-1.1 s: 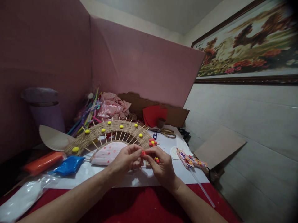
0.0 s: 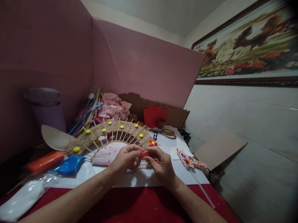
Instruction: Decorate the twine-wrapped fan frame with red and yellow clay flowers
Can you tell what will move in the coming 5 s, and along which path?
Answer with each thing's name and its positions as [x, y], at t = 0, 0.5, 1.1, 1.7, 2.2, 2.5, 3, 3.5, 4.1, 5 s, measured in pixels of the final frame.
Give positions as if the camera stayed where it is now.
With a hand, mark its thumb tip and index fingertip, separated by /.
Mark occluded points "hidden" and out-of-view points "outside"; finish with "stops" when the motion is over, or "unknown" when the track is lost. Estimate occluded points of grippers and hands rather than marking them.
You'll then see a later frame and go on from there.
red clay lump: [145, 154] [143, 152] [141, 151] hidden hidden hidden hidden hidden hidden [134, 166]
left hand: [143, 152]/[142, 153] [145, 151]/[142, 155] [141, 151]/[141, 148] [145, 150]/[141, 155] [142, 149]/[140, 148] [141, 145]/[137, 152] [141, 155]/[148, 149] [145, 150]/[149, 153] [144, 149]/[142, 156] [143, 147]/[142, 160]
right hand: [146, 157]/[145, 152] [146, 157]/[143, 157] [152, 150]/[150, 152] [151, 150]/[149, 150] [151, 151]/[150, 149] [150, 151]/[149, 151] [148, 153]/[149, 152] [148, 155]/[147, 153] [149, 155]/[145, 153] [147, 157]/[144, 154]

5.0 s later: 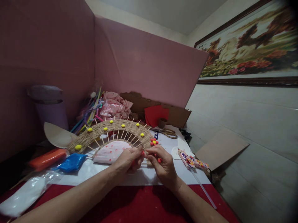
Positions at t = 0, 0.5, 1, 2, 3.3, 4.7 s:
small red clay petal: hidden hidden [146, 155] hidden hidden [153, 123]
left hand: [144, 145]/[143, 159] [146, 150]/[140, 159] [147, 150]/[144, 159] [147, 153]/[143, 161] [146, 150]/[143, 159] [129, 145]/[137, 144]
right hand: [148, 156]/[145, 152] [146, 158]/[144, 154] [147, 156]/[145, 156] [147, 159]/[145, 157] [146, 157]/[144, 156] [154, 123]/[154, 124]

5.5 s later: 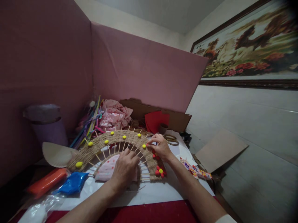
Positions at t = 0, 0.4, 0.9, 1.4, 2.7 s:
left hand: [137, 161]/[138, 164] [137, 160]/[139, 162] [137, 160]/[139, 162] [138, 160]/[139, 162] [133, 157]/[140, 155]
right hand: [146, 145]/[147, 144] [145, 145]/[147, 145] [147, 145]/[148, 145] [153, 149]/[146, 146] [156, 150]/[147, 145]

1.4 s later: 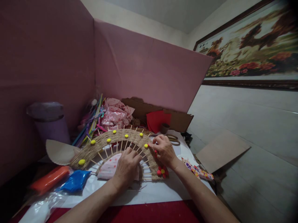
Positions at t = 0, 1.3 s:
left hand: [140, 160]/[141, 161] [135, 156]/[142, 154]

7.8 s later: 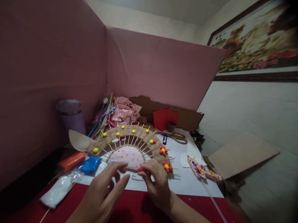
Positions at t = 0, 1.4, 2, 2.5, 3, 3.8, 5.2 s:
patterned hot glue gun: [202, 171] [202, 171] [201, 168] [212, 175] [219, 155] [193, 152] [184, 159]
red clay lump: [140, 169] [140, 151] [138, 149] [139, 150] hidden hidden [143, 153]
white round pad: [185, 160] [185, 160] [185, 160] [185, 160] [183, 149] [181, 140] [171, 151]
left hand: [127, 182]/[129, 173] [142, 151]/[141, 151] [140, 148]/[139, 149] [140, 148]/[139, 150] [142, 151]/[142, 153] [143, 154]/[144, 157] [144, 153]/[143, 152]
right hand: [142, 173]/[140, 171] [164, 151]/[161, 152] [209, 175]/[204, 168] [220, 181]/[219, 180] [214, 162]/[214, 166] [195, 155]/[197, 154] [157, 158]/[153, 155]

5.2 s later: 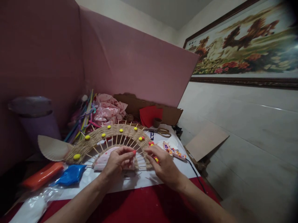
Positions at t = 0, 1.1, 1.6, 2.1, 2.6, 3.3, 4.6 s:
red clay lump: [135, 152] hidden [135, 159] [135, 156] hidden hidden hidden
small red clay petal: hidden hidden hidden [140, 155] [139, 157] hidden [133, 163]
left hand: [136, 152]/[134, 151] [138, 156]/[134, 157] [138, 158]/[133, 156] [136, 150]/[135, 153] [139, 153]/[135, 161] [138, 154]/[136, 161] unknown
right hand: [149, 155]/[144, 153] [138, 160]/[137, 161] [137, 162]/[136, 163] [142, 152]/[139, 153] [138, 161]/[138, 157] [140, 158]/[138, 159] [135, 163]/[132, 162]

